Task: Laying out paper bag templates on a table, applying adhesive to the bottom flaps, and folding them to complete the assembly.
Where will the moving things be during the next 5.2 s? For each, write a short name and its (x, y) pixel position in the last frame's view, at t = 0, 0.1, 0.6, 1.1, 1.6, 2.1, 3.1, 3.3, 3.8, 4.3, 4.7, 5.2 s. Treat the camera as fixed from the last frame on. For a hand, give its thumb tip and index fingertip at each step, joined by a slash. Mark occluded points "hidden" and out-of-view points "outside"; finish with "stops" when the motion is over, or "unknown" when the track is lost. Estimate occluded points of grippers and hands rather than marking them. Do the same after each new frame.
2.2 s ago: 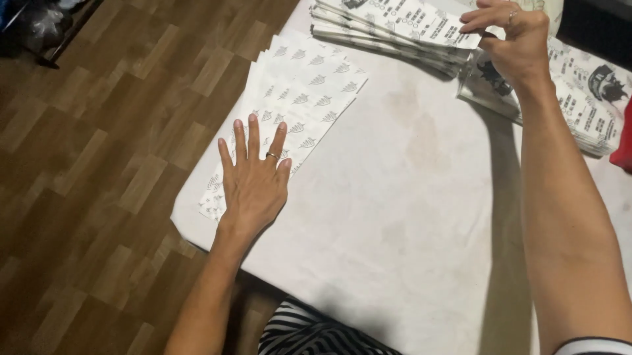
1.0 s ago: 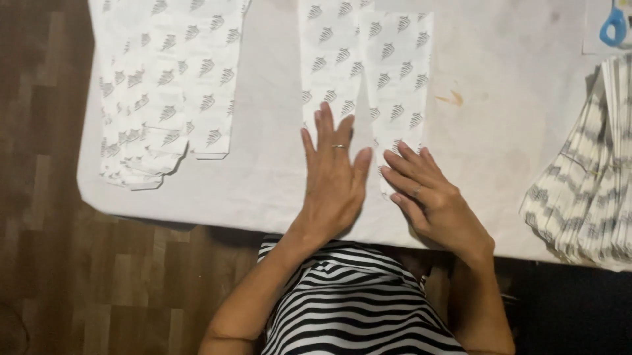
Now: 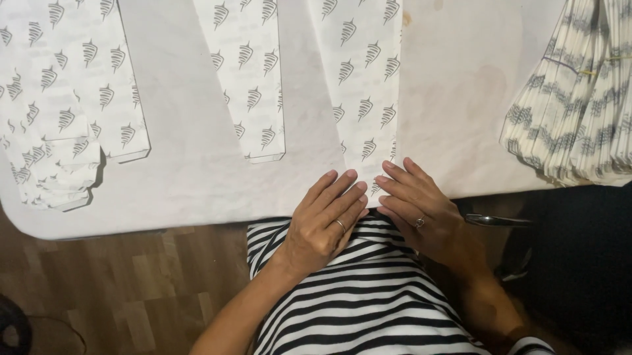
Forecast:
white leaf-print paper bag: (363, 79) (363, 79) (362, 85) (372, 89) (472, 43) (468, 57) (468, 57) (468, 57) (468, 57) (468, 57) (494, 37) (492, 38)
white leaf-print paper bag: (247, 49) (247, 49) (247, 49) (247, 49) (374, 48) (375, 80) (371, 88) (372, 88) (370, 88) (372, 76) (397, 30) (407, 33)
left hand: (371, 209)/(369, 199) (370, 206)/(368, 197) (358, 197)/(365, 191) (317, 177)/(332, 162) (374, 168)/(380, 138) (379, 212)/(372, 191) (374, 209)/(372, 198) (376, 211)/(371, 204) (375, 200)/(368, 199) (370, 194)/(377, 178) (398, 158)/(406, 124) (405, 155)/(417, 122)
right hand: (374, 209)/(373, 199) (375, 208)/(375, 198) (384, 195)/(384, 194) (382, 192)/(377, 176) (458, 151)/(455, 131) (378, 211)/(379, 188) (389, 211)/(388, 202) (393, 209)/(389, 204) (387, 200)/(394, 200) (416, 187)/(406, 193) (464, 148)/(471, 129) (461, 149)/(470, 129)

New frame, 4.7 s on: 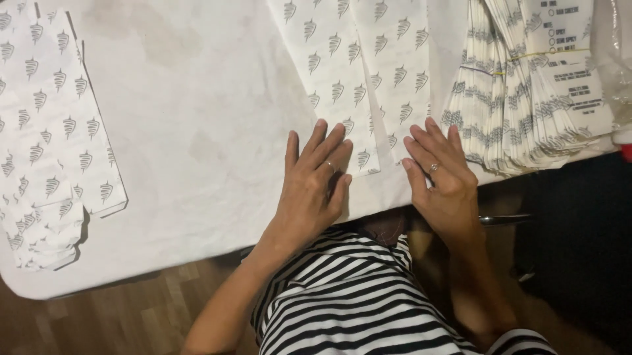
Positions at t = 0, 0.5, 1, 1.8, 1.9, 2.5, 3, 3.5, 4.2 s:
white leaf-print paper bag: (397, 64) (397, 64) (390, 62) (386, 58) stops
white leaf-print paper bag: hidden hidden hidden hidden hidden hidden (250, 87) (284, 84) (285, 80)
white leaf-print paper bag: hidden hidden hidden hidden hidden hidden (199, 95) (205, 80) (205, 80)
left hand: (349, 177)/(349, 145) (354, 173)/(358, 142) (343, 170)/(345, 149) (347, 167)/(354, 151) (348, 167)/(353, 148) (79, 181)/(46, 152) (281, 154)/(241, 122) (337, 154)/(291, 122) (325, 181)/(319, 165)
right hand: (404, 158)/(406, 141) (403, 159)/(406, 141) (409, 156)/(403, 142) (399, 150)/(397, 133) (399, 150)/(399, 134) (404, 155)/(404, 141) (368, 166)/(363, 151) (362, 166)/(360, 151) (336, 178)/(337, 170)

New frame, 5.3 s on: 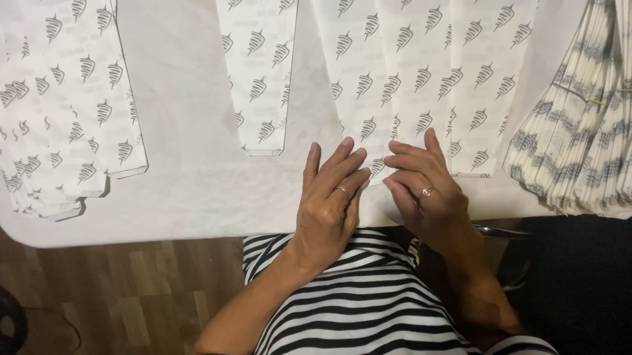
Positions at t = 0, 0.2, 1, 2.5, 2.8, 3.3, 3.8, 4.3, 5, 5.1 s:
white leaf-print paper bag: (259, 49) (259, 49) (256, 51) (304, 83) (303, 82) (309, 79) (309, 73) stops
white leaf-print paper bag: hidden hidden hidden hidden hidden hidden hidden hidden (91, 72) (156, 68)
left hand: (369, 180)/(369, 172) (369, 180)/(368, 171) (274, 126)/(272, 100) (319, 202)/(318, 186) (319, 194)/(317, 182) (316, 183)/(322, 173) (319, 185)/(335, 168) (316, 186)/(334, 168) (143, 166)/(116, 122) (184, 166)/(166, 124)
right hand: (385, 181)/(391, 180) (376, 181)/(384, 172) (368, 185)/(382, 174) (327, 200)/(331, 190) (329, 191)/(336, 190) (336, 184)/(337, 186) (376, 178)/(379, 160) (345, 187)/(345, 167) (333, 181)/(331, 174) (334, 181)/(332, 171)

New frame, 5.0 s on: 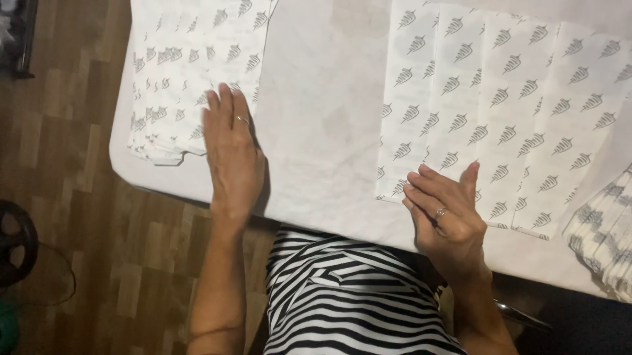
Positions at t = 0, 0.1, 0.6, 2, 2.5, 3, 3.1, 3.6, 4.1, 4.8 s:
white leaf-print paper bag: (237, 54) (284, 64) (377, 84) (374, 91) stops
white leaf-print paper bag: hidden hidden (226, 59) (226, 59) (226, 59) (226, 59) (226, 59) (308, 68) (325, 76) (320, 82)
left hand: (248, 137)/(247, 96) (279, 147)/(283, 108) (376, 175)/(365, 142) (343, 178)/(359, 167) (339, 178)/(361, 167) (311, 156)/(324, 142) (253, 130)/(259, 104) (312, 142)/(294, 110) (319, 149)/(313, 120) (300, 181)/(300, 167)
right hand: (403, 196)/(406, 189) (405, 196)/(406, 187) (406, 192)/(405, 182) (367, 184)/(364, 182) (429, 201)/(439, 189) (424, 201)/(436, 186) (421, 201)/(434, 184) (377, 206)/(382, 178) (346, 202)/(347, 175) (303, 185)/(311, 175)

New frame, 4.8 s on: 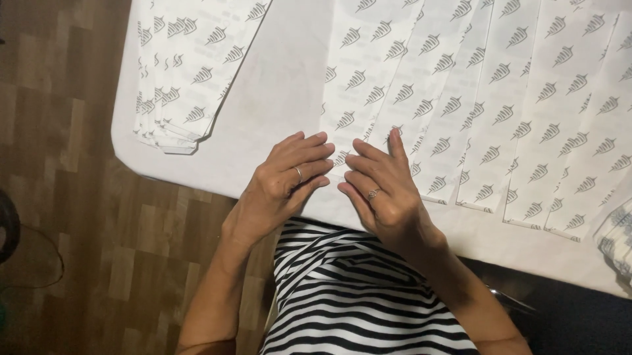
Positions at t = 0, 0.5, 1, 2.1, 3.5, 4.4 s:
white leaf-print paper bag: (219, 41) (219, 41) (219, 41) (219, 41) (310, 55) (312, 62)
left hand: (334, 180)/(334, 166) (332, 182)/(333, 167) (335, 185)/(336, 162) (341, 174)/(335, 162) (305, 151)/(306, 118) (292, 177)/(289, 149)
right hand: (336, 185)/(345, 174) (336, 184)/(345, 174) (337, 185)/(347, 174) (343, 176)/(351, 175) (343, 182)/(333, 169) (293, 180)/(302, 163)

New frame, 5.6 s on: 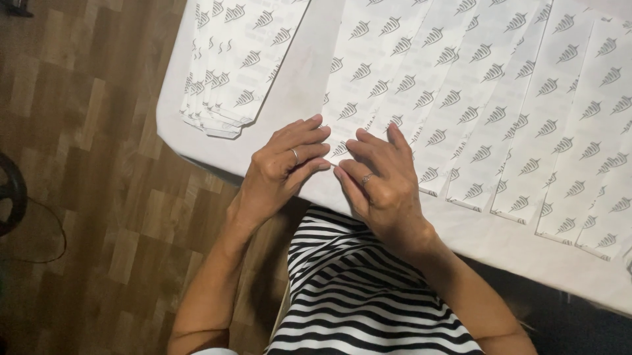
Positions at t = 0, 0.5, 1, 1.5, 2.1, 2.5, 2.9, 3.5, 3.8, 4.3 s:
white leaf-print paper bag: (265, 32) (265, 32) (265, 32) (265, 32) (264, 27) (316, 39) (322, 46) (316, 47) stops
left hand: (332, 162)/(330, 148) (326, 150)/(329, 143) (328, 153)/(337, 140) (325, 153)/(341, 139) (275, 114)/(268, 85) (313, 130)/(312, 99) (303, 133)/(308, 106) (285, 150)/(289, 128) (286, 147)/(288, 133) (283, 133)/(286, 127)
right hand: (336, 168)/(342, 164) (340, 163)/(347, 165) (348, 176)/(354, 153) (370, 179)/(377, 159) (339, 169)/(340, 155) (342, 167)/(340, 155) (343, 166)/(340, 155) (285, 156)/(297, 145) (287, 153)/(296, 146) (298, 144)/(305, 147)

